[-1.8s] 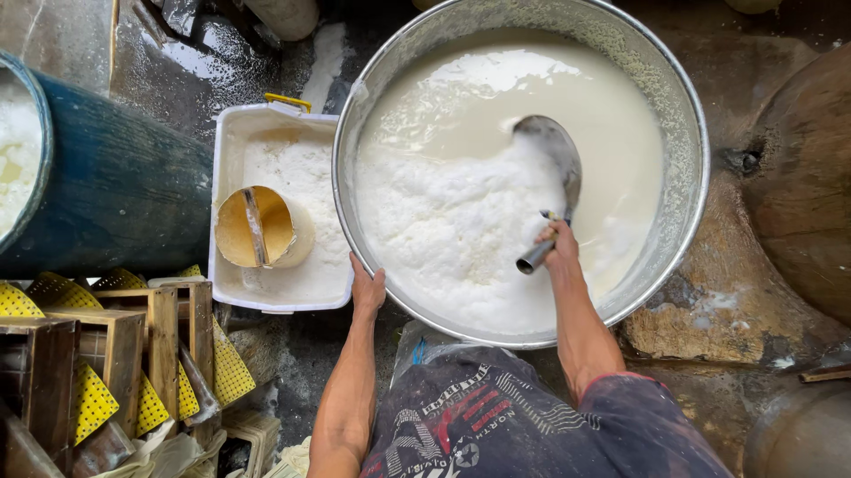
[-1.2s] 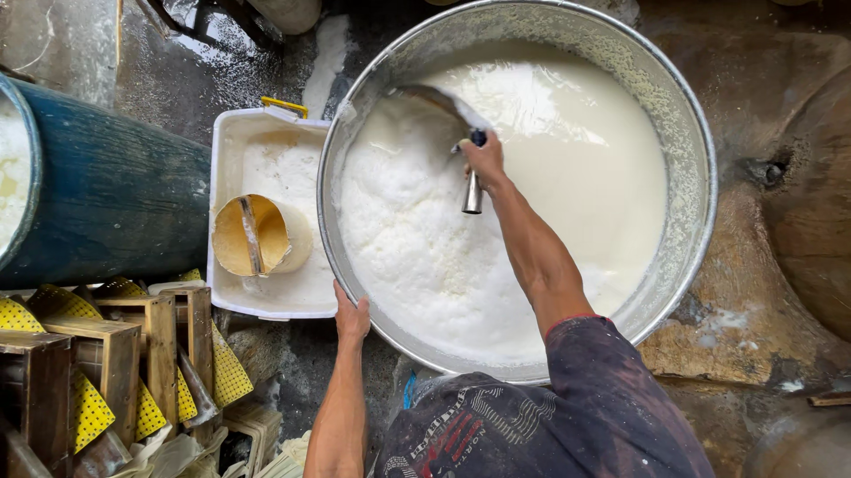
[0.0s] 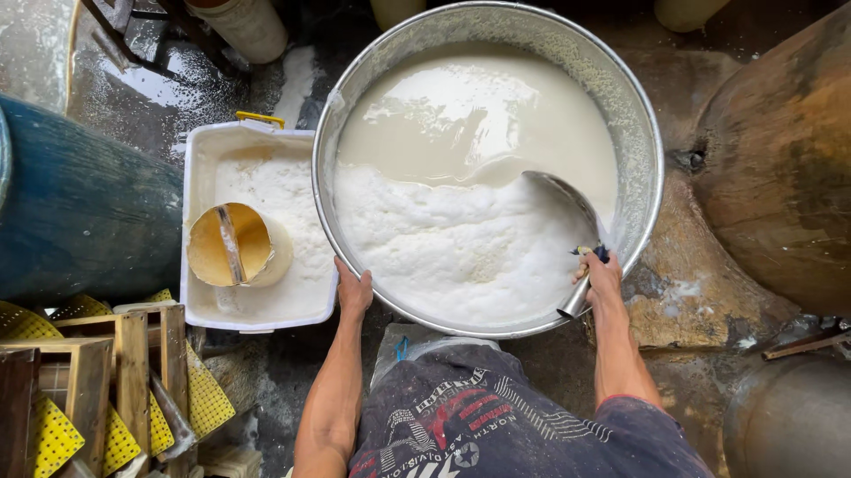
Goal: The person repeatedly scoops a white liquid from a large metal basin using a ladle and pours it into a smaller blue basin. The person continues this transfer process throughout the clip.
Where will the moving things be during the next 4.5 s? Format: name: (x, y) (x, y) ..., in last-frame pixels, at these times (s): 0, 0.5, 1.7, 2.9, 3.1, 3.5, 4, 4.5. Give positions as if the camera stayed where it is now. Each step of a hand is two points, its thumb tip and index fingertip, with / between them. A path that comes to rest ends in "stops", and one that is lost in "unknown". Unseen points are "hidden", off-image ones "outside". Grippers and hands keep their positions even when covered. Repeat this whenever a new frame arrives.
large metal ladle with tube handle: (569, 208) (508, 135) (452, 184) (126, 124) outside outside outside outside
left hand: (368, 272)/(333, 256) (367, 271)/(334, 253) (370, 261)/(343, 252) (114, 304)/(126, 296) (69, 273)/(93, 278) (48, 213)/(75, 241) (57, 214)/(88, 227) (87, 220)/(108, 241)
right hand: (581, 254)/(594, 247) (512, 189)/(515, 191) (473, 197)/(482, 187) (203, 221)/(211, 222) (102, 225)/(107, 222) outside (72, 169)/(81, 169) (64, 189)/(64, 188)

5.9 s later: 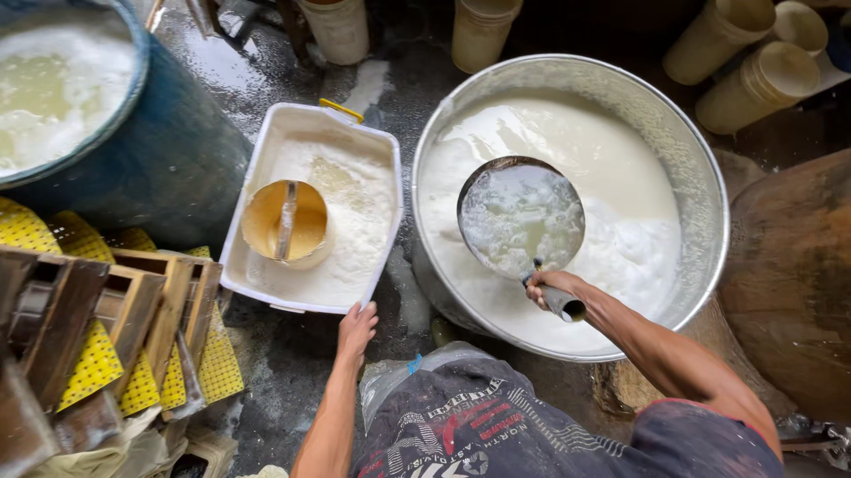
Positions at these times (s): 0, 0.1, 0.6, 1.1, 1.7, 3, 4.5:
large metal ladle with tube handle: (520, 219) (531, 208) (574, 201) (656, 127) (304, 17) (132, 81) (546, 166)
left hand: (373, 306)/(361, 303) (401, 295)/(386, 290) (433, 297)/(409, 281) (308, 250)/(312, 252) (158, 162)/(194, 186) (193, 164)/(209, 175) (427, 221)/(404, 211)
right hand: (530, 280)/(531, 283) (535, 266)/(537, 270) (564, 249)/(565, 249) (644, 191)/(648, 195) (345, 123)/(351, 132) (195, 126)/(195, 124) (535, 219)/(536, 225)

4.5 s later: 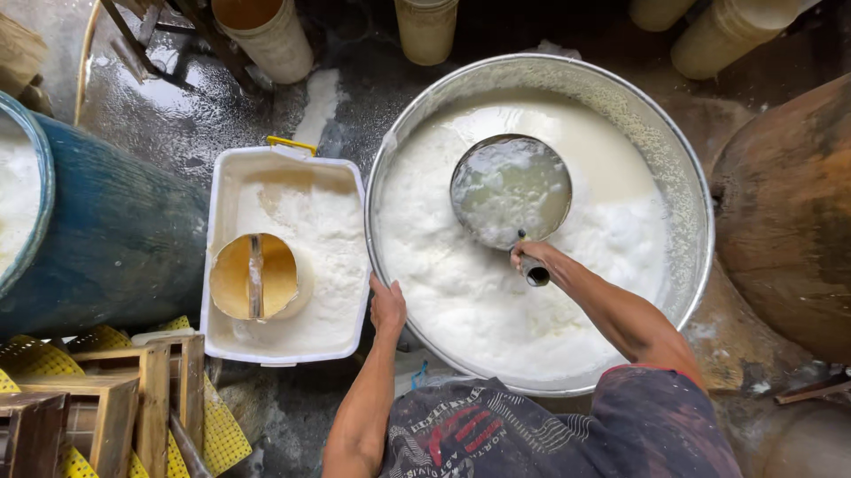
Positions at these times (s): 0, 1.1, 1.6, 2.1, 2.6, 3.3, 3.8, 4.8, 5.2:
large metal ladle with tube handle: (511, 194) (652, 214) (539, 150) (475, 156) (554, 202) (619, 245) (525, 154) (557, 217) (627, 256)
left hand: (397, 285)/(372, 277) (381, 278)/(369, 276) (386, 284)/(372, 285) (382, 285)/(369, 284) (385, 278)/(371, 276) stops
right hand: (510, 251)/(512, 259) (654, 269)/(662, 267) (556, 190)/(560, 190) (498, 182)/(510, 166) (576, 237)/(592, 216) (626, 302)/(628, 301) (541, 204)/(541, 203) (578, 246)/(591, 231) (647, 300)/(657, 295)

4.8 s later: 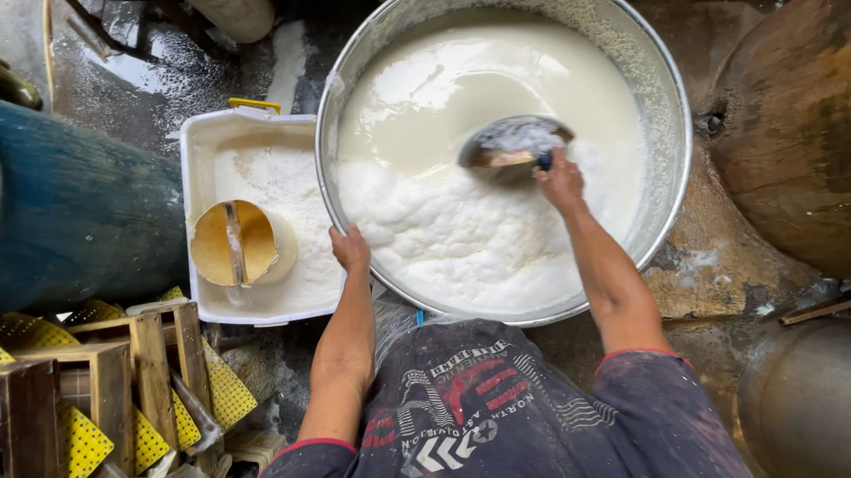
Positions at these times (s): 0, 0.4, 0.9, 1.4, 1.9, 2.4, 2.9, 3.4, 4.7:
large metal ladle with tube handle: (516, 143) (586, 173) (535, 155) (441, 73) (447, 135) (558, 160) (571, 186) (479, 100) (567, 160)
right hand: (540, 171)/(552, 153) (608, 215)/(619, 210) (554, 211)/(555, 207) (470, 116)/(475, 111) (476, 155)/(483, 133) (578, 189)/(596, 175) (588, 236)/(592, 231) (508, 153)/(508, 151) (586, 187)/(605, 173)

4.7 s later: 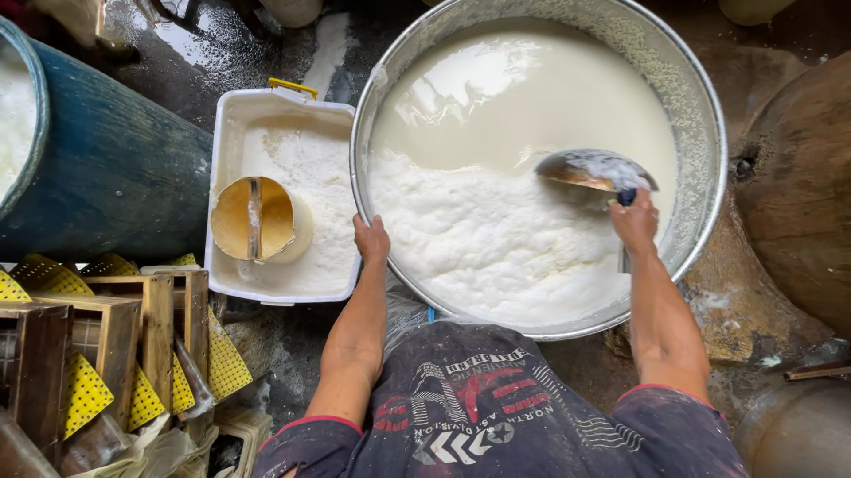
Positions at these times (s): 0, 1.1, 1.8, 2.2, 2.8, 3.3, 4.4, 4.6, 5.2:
large metal ladle with tube handle: (596, 173) (510, 95) (489, 146) (575, 174) (588, 200) (515, 109) (552, 172) (589, 183) (561, 180)
right hand: (611, 202)/(633, 190) (531, 151)/(535, 147) (518, 166)/(527, 143) (596, 202)/(613, 184) (602, 253)/(606, 248) (534, 165)/(538, 161) (578, 198)/(590, 180) (609, 213)/(626, 205) (572, 238)/(573, 234)

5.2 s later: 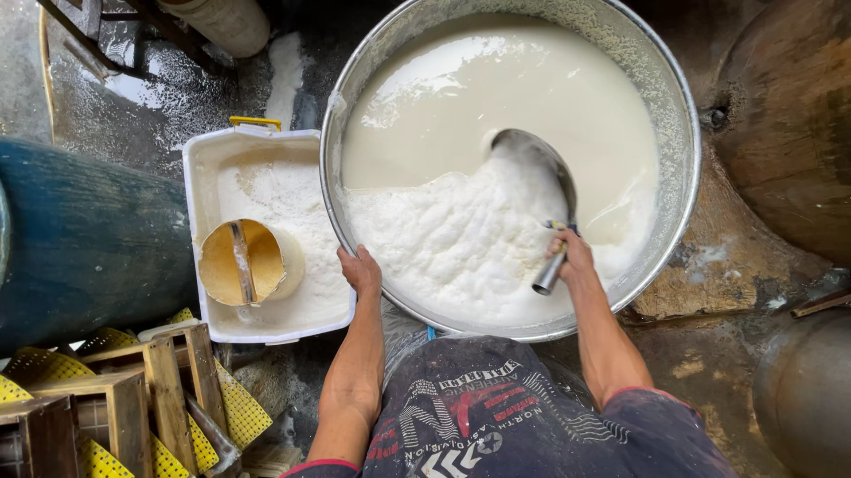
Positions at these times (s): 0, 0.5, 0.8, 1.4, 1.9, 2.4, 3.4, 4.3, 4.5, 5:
large metal ladle with tube handle: (536, 175) (445, 91) (398, 120) (482, 182) (550, 178) (260, 113) outside outside outside (169, 224)
left hand: (360, 246)/(345, 244) (360, 250)/(346, 248) (357, 253)/(344, 252) (374, 241)/(357, 238) (300, 254)/(281, 238) (49, 407)/outside outside outside outside outside
right hand: (557, 232)/(558, 227) (480, 139)/(483, 131) (440, 134)/(446, 126) (499, 194)/(512, 181) (584, 179)/(602, 168) (328, 216)/(333, 216) (28, 148)/(30, 142) (68, 248)/(67, 252) (72, 249)/(73, 251) (249, 260)/(248, 268)

